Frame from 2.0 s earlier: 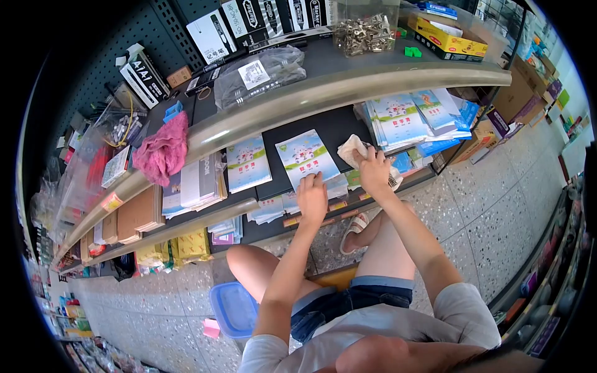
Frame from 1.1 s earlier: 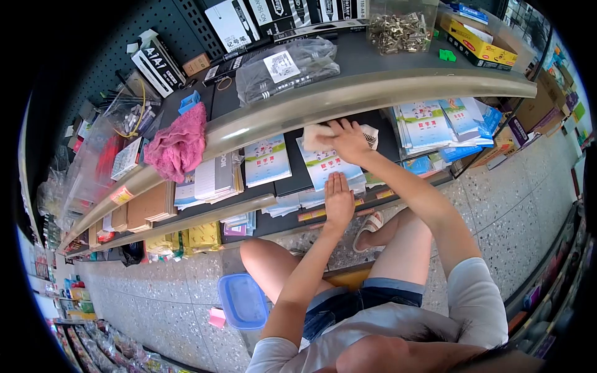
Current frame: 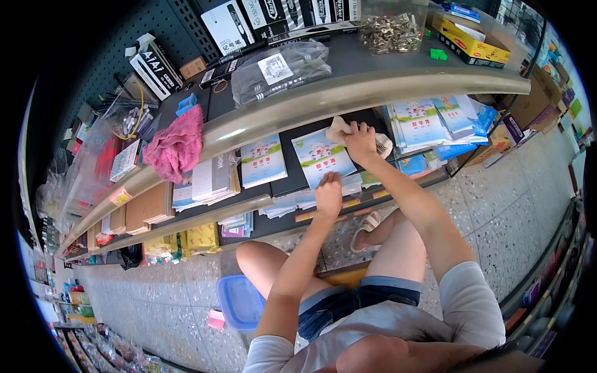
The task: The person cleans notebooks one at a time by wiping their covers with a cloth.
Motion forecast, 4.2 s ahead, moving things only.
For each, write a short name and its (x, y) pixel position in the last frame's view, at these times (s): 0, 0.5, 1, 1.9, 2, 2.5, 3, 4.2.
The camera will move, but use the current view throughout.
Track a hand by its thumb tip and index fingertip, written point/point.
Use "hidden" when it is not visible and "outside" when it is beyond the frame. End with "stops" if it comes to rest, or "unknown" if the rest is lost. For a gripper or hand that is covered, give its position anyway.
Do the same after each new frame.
cream cleaning cloth: (353, 136) (377, 148) (345, 135) (338, 133) (321, 137) (348, 198) (355, 166) (323, 177)
blue and white cartoon notebook: (323, 158) (325, 158) (271, 180) (257, 191) (256, 192) (283, 177) (323, 164) (328, 159)
left hand: (334, 183)/(335, 177) (331, 178)/(331, 175) (259, 203)/(259, 196) (247, 220)/(247, 215) (246, 221)/(246, 216) (270, 202)/(273, 199) (311, 189)/(314, 182) (313, 191)/(319, 193)
right hand: (347, 138)/(345, 133) (382, 157)/(371, 143) (347, 144)/(339, 134) (337, 141)/(329, 129) (320, 144)/(313, 137) (364, 205)/(341, 206) (367, 181)/(350, 164) (335, 181)/(314, 179)

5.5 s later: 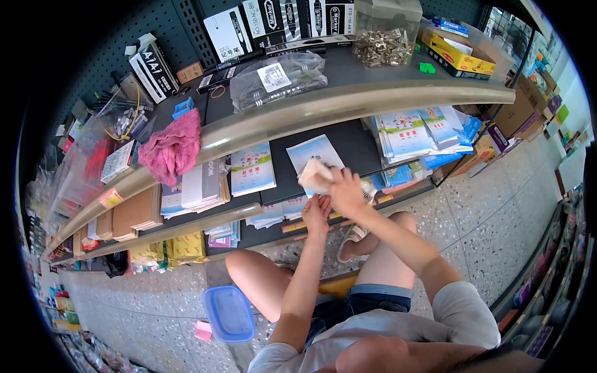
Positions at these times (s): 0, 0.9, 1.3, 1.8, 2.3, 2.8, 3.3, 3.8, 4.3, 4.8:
cream cleaning cloth: (325, 179) (324, 191) (366, 169) (316, 180) (316, 148) (342, 143) (353, 152) (342, 188) (326, 144) (311, 179)
blue and white cartoon notebook: (316, 161) (319, 164) (317, 169) (314, 170) (317, 176) (318, 174) (317, 171) (272, 173) (264, 177) (254, 168)
left hand: (314, 194)/(320, 193) (312, 196)/(317, 194) (313, 199)/(318, 199) (309, 204)/(314, 205) (309, 204)/(314, 206) (311, 210)/(297, 202) (323, 198)/(325, 188) (254, 194)/(255, 188) (250, 193)/(255, 189) (245, 186)/(250, 182)
right hand: (333, 192)/(319, 176) (330, 201)/(315, 187) (369, 180)/(359, 163) (319, 186)/(307, 180) (312, 150)/(305, 147) (344, 148)/(335, 137) (357, 163)/(346, 150) (355, 193)/(337, 186) (327, 150)/(317, 143) (322, 188)/(304, 182)

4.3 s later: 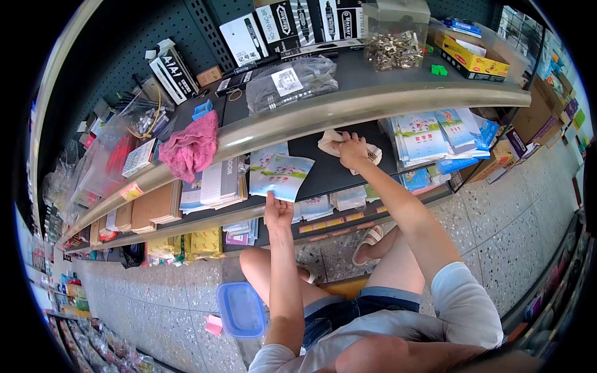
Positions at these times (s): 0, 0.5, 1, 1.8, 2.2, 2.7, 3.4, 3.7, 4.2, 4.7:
cream cleaning cloth: (342, 146) (327, 180) (313, 164) (313, 165) (314, 164) (313, 166) (349, 226) (366, 226) (391, 227) (398, 226)
blue and white cartoon notebook: (282, 177) (272, 168) stops
left hand: (267, 192)/(272, 189) (263, 185)/(267, 182) (265, 186)/(268, 179) (258, 181)/(265, 172) (259, 178)/(265, 166) (259, 180)/(268, 170) (301, 175)/(302, 172) (376, 165)/(378, 162) (411, 153)/(407, 157) (399, 157)/(399, 157)
right hand: (343, 152)/(334, 145) (337, 189)/(319, 183) (317, 174)/(307, 166) (315, 172)/(306, 164) (316, 173)/(305, 164) (312, 170)/(306, 164) (363, 230)/(340, 228) (375, 233)/(355, 227) (397, 238)/(384, 222) (404, 239)/(394, 223)

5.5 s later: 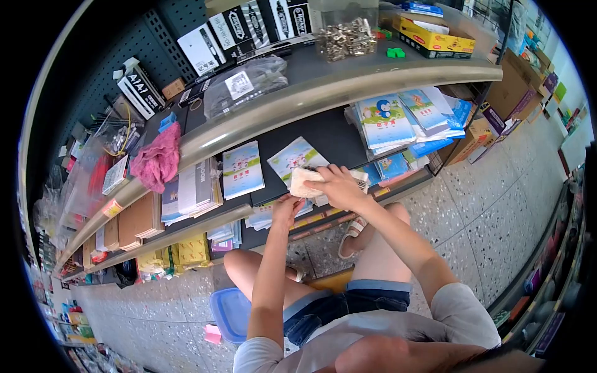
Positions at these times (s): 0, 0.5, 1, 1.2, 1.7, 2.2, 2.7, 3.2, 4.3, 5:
cream cleaning cloth: (317, 183) (304, 180) (296, 150) (310, 144) (335, 134) (315, 167) (322, 151) (304, 202) (301, 187) (293, 189)
left hand: (298, 194)/(297, 191) (299, 196)/(299, 194) (300, 197)/(300, 196) (300, 196)/(300, 194) (298, 193)/(299, 191) (303, 193)/(304, 191) (294, 194)/(300, 202) (294, 207)/(302, 208) (302, 194)/(307, 195) (272, 197)/(290, 192)
right hand: (328, 192)/(309, 185) (313, 183)/(295, 184) (290, 153)/(285, 147) (302, 148)/(299, 141) (330, 138)/(328, 132) (318, 172)/(309, 165) (331, 162)/(316, 149) (314, 219)/(299, 199) (314, 201)/(303, 180) (316, 203)/(295, 182)

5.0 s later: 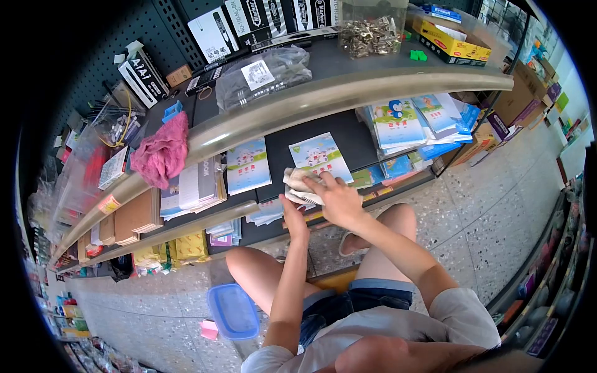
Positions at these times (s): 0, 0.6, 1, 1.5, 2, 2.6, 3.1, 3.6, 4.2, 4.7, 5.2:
cream cleaning cloth: (306, 187) (315, 182) (312, 146) (345, 128) (328, 135) (336, 212) (329, 167) (310, 162) (300, 156) (327, 137) (321, 155)
blue and white cartoon notebook: (321, 162) (317, 161) (319, 167) (318, 162) (286, 166) (272, 178) (310, 173) stops
left hand: (281, 195)/(299, 190) (314, 195)/(315, 195) (312, 193)/(315, 196) (329, 196)/(325, 179) (274, 200)/(273, 192) (257, 206)/(262, 206) (303, 194)/(304, 196) (309, 195)/(310, 200) (309, 197)/(312, 202) (308, 198)/(310, 202) (319, 197)/(323, 202)
right hand: (329, 203)/(308, 181) (322, 184)/(306, 183) (313, 147)/(298, 144) (339, 123)/(341, 116) (323, 133)/(321, 126) (346, 207)/(327, 208) (346, 176)/(326, 161) (308, 165)/(299, 161) (296, 158)/(290, 155) (332, 142)/(330, 133) (334, 162)/(316, 152)

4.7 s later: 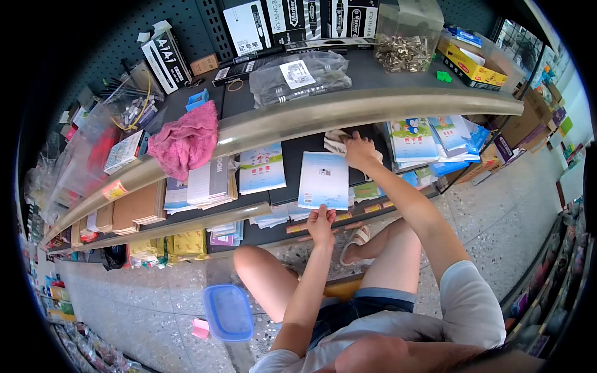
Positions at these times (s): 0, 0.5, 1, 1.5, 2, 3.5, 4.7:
cream cleaning cloth: (345, 145) (339, 162) (343, 155) (347, 165) (340, 189) (330, 184) (357, 167)
blue and white cartoon notebook: (324, 181) (326, 182) (326, 181) (327, 167) (329, 166) (322, 164) (330, 172)
left hand: (322, 205)/(325, 209) (333, 204)/(337, 209) (337, 203)/(342, 209) (332, 189)/(340, 198) (310, 194)/(315, 201) stops
right hand: (350, 151)/(348, 142) (352, 171)/(335, 159) (344, 155)/(334, 149) (359, 176)/(346, 156) (341, 192)/(336, 178) (331, 184)/(319, 180) (356, 167)/(346, 161)

